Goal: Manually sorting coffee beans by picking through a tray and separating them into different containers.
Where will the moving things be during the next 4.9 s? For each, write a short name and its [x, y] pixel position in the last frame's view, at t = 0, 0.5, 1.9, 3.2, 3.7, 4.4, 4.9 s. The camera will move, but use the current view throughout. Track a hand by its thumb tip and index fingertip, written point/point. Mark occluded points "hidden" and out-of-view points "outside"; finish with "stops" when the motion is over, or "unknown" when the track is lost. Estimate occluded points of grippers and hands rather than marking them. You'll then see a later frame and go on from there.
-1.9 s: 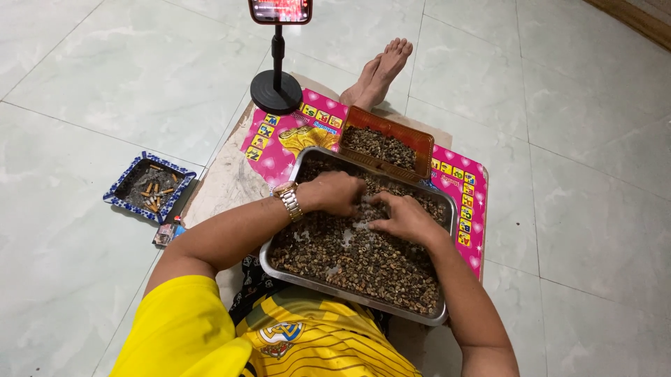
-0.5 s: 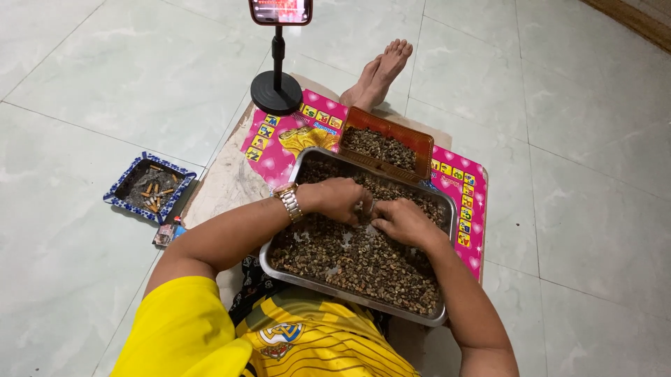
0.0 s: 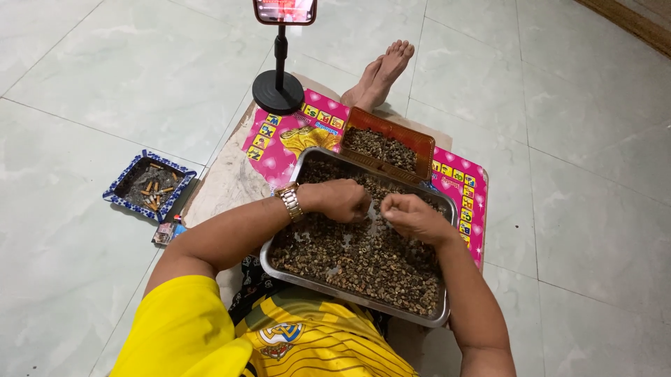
handful of coffee beans: [373, 208] [372, 210] [371, 209] [382, 199] [406, 148] hidden hidden
left hand: [361, 215]/[357, 217] [367, 216]/[355, 219] [375, 211]/[348, 211] [380, 194]/[349, 205] [422, 125]/[410, 135] [333, 278]/[336, 267] [367, 212]/[361, 199]
right hand: [387, 214]/[387, 214] [370, 230]/[372, 222] [375, 218]/[393, 227] [380, 208]/[396, 222] [416, 138]/[408, 141] [381, 267]/[386, 256] [381, 214]/[386, 193]

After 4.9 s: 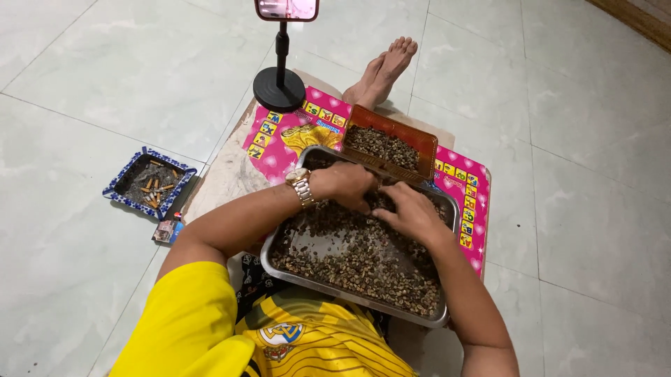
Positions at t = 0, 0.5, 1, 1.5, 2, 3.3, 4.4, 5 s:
left hand: [365, 210]/[359, 197] [373, 204]/[371, 202] [365, 197]/[360, 198] [361, 203]/[351, 201] [364, 198]/[365, 199] [356, 202]/[353, 202] [376, 191]/[372, 184] [344, 228]/[341, 228]
right hand: [379, 213]/[384, 191] [380, 207]/[380, 201] [383, 202]/[384, 191] [381, 209]/[385, 207] [382, 204]/[385, 191] [379, 212]/[381, 209] [368, 235]/[376, 209] [370, 237]/[368, 236]

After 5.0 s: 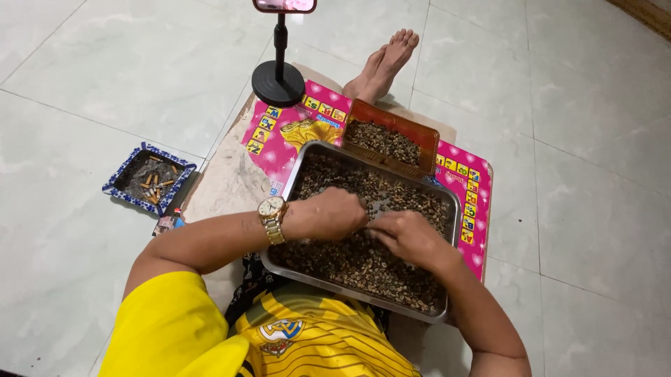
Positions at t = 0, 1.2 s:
left hand: [347, 224]/[344, 224] outside

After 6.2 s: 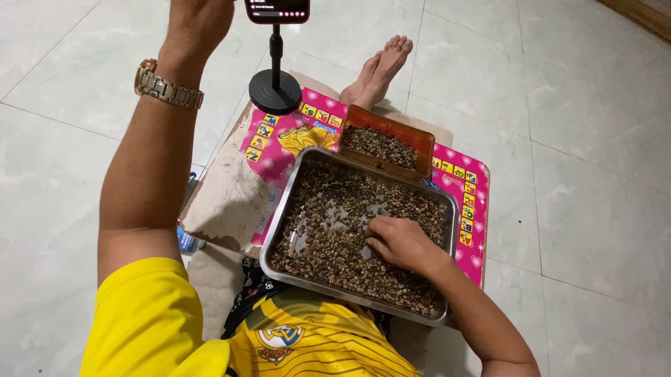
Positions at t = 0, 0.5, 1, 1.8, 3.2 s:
right hand: [372, 240]/[378, 237] [395, 155]/[397, 149] [356, 225]/[360, 225] [385, 156]/[391, 136] [396, 149]/[402, 131]

